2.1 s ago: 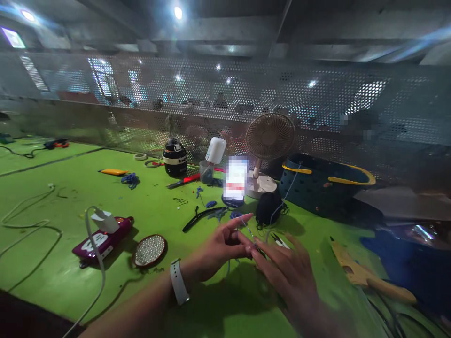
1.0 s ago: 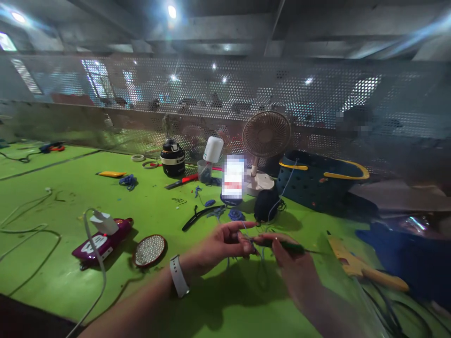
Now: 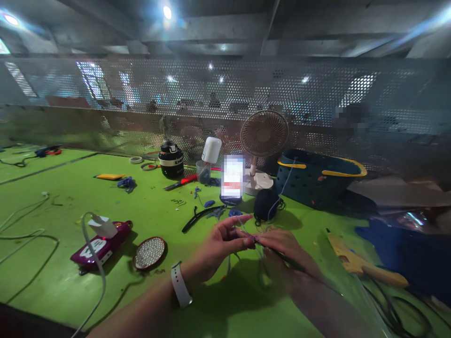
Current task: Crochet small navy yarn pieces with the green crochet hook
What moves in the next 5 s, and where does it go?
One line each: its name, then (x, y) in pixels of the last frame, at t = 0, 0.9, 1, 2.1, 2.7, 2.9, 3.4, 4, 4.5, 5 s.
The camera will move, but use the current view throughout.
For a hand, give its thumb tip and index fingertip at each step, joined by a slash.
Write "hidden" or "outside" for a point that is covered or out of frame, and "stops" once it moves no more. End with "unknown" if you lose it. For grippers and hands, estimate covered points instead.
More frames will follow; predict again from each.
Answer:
green crochet hook: (288, 260) (289, 256) (289, 255) (286, 266) (284, 267) (287, 262) (281, 266) (287, 255) (291, 253) (295, 251)
small blue crochet piece: (254, 240) (256, 241) (256, 240) (255, 239) (256, 241) (254, 241) (255, 242) (247, 234) stops
left hand: (254, 242)/(252, 217) (256, 241)/(251, 221) (257, 242)/(251, 220) (255, 240)/(249, 220) (257, 241)/(249, 221) (258, 244)/(249, 219) (255, 245)/(251, 220) (247, 233)/(246, 213) (245, 234)/(246, 213) (243, 235)/(246, 215)
right hand: (265, 250)/(258, 242) (268, 247)/(261, 241) (267, 248)/(260, 241) (265, 252)/(258, 243) (264, 256)/(254, 242) (265, 254)/(256, 244) (266, 260)/(257, 245) (271, 253)/(263, 240) (273, 254)/(261, 243) (279, 249)/(269, 243)

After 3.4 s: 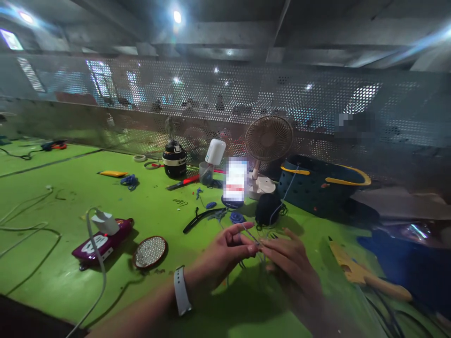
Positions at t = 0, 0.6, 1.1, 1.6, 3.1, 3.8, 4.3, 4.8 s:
green crochet hook: (283, 271) (290, 261) (294, 259) (298, 257) (291, 244) (303, 253) (302, 256) (302, 257)
small blue crochet piece: (257, 246) (250, 238) (248, 237) (247, 240) (254, 242) (251, 238) stops
left hand: (258, 249)/(253, 224) (250, 237)/(248, 217) (248, 237)/(249, 216) (246, 238)/(249, 218) (256, 246)/(252, 239) (253, 239)/(251, 231) stops
right hand: (268, 265)/(260, 249) (274, 258)/(266, 244) (275, 259)/(263, 247) (282, 254)/(272, 247) (286, 234)/(278, 236) (284, 248)/(279, 241) (280, 250)/(274, 245) (280, 250)/(275, 245)

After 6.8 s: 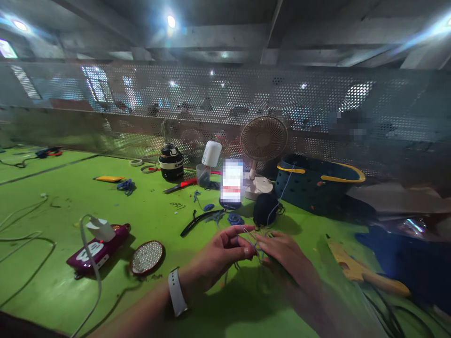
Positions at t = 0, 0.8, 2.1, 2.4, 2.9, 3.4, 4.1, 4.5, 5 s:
green crochet hook: (279, 267) (295, 257) (287, 269) (289, 266) (278, 267) (288, 263) (297, 257) (299, 255) (303, 256)
left hand: (255, 252)/(254, 229) (257, 252)/(251, 223) (258, 254)/(247, 215) (255, 243)/(247, 217) (257, 250)/(236, 209) (255, 259)/(253, 225) stops
right hand: (263, 260)/(254, 245) (271, 248)/(265, 243) (265, 259)/(258, 248) (268, 255)/(260, 247) (261, 256)/(255, 247) (279, 263)/(268, 252) (279, 253)/(271, 246) (280, 250)/(272, 248) (285, 247)/(277, 248)

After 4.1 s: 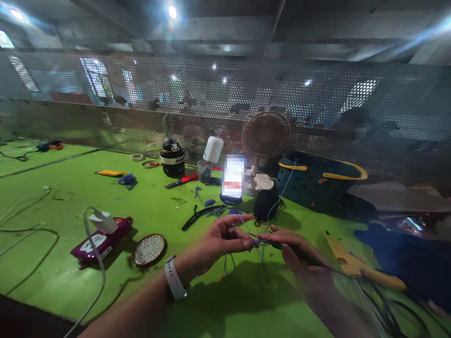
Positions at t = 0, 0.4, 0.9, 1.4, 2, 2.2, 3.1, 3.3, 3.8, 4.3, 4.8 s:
green crochet hook: (297, 252) (299, 250) (303, 250) (305, 250) (303, 250) (303, 249) (300, 252) (297, 256) (278, 267) stops
left hand: (254, 246)/(253, 219) (253, 248)/(254, 216) (253, 250)/(256, 217) (253, 249)/(256, 218) (253, 249)/(256, 219) (253, 249)/(256, 219) (253, 253)/(256, 220) (252, 250)/(251, 214) (254, 251)/(254, 219) (255, 241)/(253, 219) (258, 246)/(248, 211)
right hand: (280, 247)/(272, 240) (281, 244)/(273, 243) (286, 241)/(278, 243) (288, 242)/(279, 245) (285, 240)/(276, 244) (285, 240)/(276, 243) (278, 243)/(270, 250) (276, 247)/(265, 248) (263, 260)/(255, 249) (261, 262)/(253, 251) (262, 253)/(256, 245)

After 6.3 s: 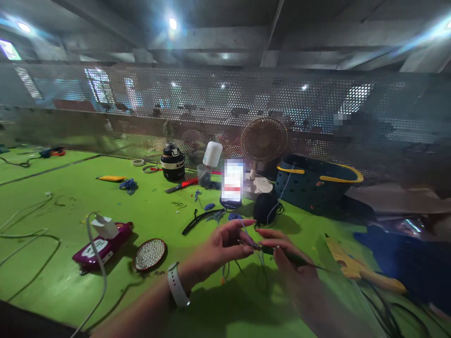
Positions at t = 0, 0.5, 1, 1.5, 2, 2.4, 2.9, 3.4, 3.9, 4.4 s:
green crochet hook: (288, 256) (286, 263) (286, 265) (283, 264) (293, 254) (298, 253) (294, 247) (290, 261) (291, 264) (279, 268)
small blue crochet piece: (254, 247) (257, 245) (255, 242) (253, 244) (248, 238) (249, 240) (251, 239) (259, 245) stops
left hand: (256, 253)/(256, 223) (259, 248)/(254, 224) (259, 245)/(250, 220) (251, 248)/(252, 221) (248, 240)/(249, 216) (250, 241)/(249, 215) (252, 243)/(248, 214) (261, 247)/(251, 221) (257, 241)/(249, 219) (256, 243)/(246, 216)
right hand: (270, 250)/(261, 247) (269, 256)/(262, 246) (266, 254)/(259, 244) (274, 267)/(263, 250) (284, 255)/(271, 247) (286, 248)/(278, 244) (280, 241)/(274, 239) (276, 255)/(265, 243) (270, 253)/(262, 246) (262, 260)/(255, 246)

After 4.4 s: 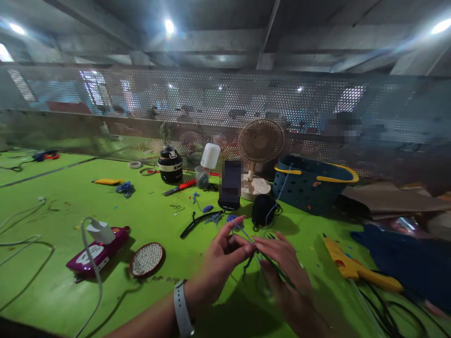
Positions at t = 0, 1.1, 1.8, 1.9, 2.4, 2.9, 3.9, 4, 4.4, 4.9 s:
green crochet hook: (278, 269) (229, 235) (254, 259) (253, 259) (278, 258) (275, 263) (281, 257) (278, 263) (276, 268) (295, 247)
small blue crochet piece: (254, 246) (220, 223) (237, 236) (237, 236) (250, 237) (247, 239) (249, 237) (249, 237) (252, 243) (243, 238)
left hand: (255, 245)/(245, 217) (225, 214)/(223, 211) (240, 231)/(236, 219) (242, 232)/(236, 219) (252, 241)/(244, 216) (247, 237)/(240, 216) (251, 238)/(232, 203) (251, 237)/(231, 204) (251, 243)/(244, 212) (242, 238)/(244, 213)
right hand: (261, 262)/(254, 248) (225, 195)/(231, 173) (247, 257)/(240, 236) (246, 260)/(243, 239) (259, 249)/(254, 239) (257, 254)/(251, 242) (263, 249)/(256, 238) (258, 253)/(252, 241) (262, 259)/(254, 244) (282, 245)/(277, 238)

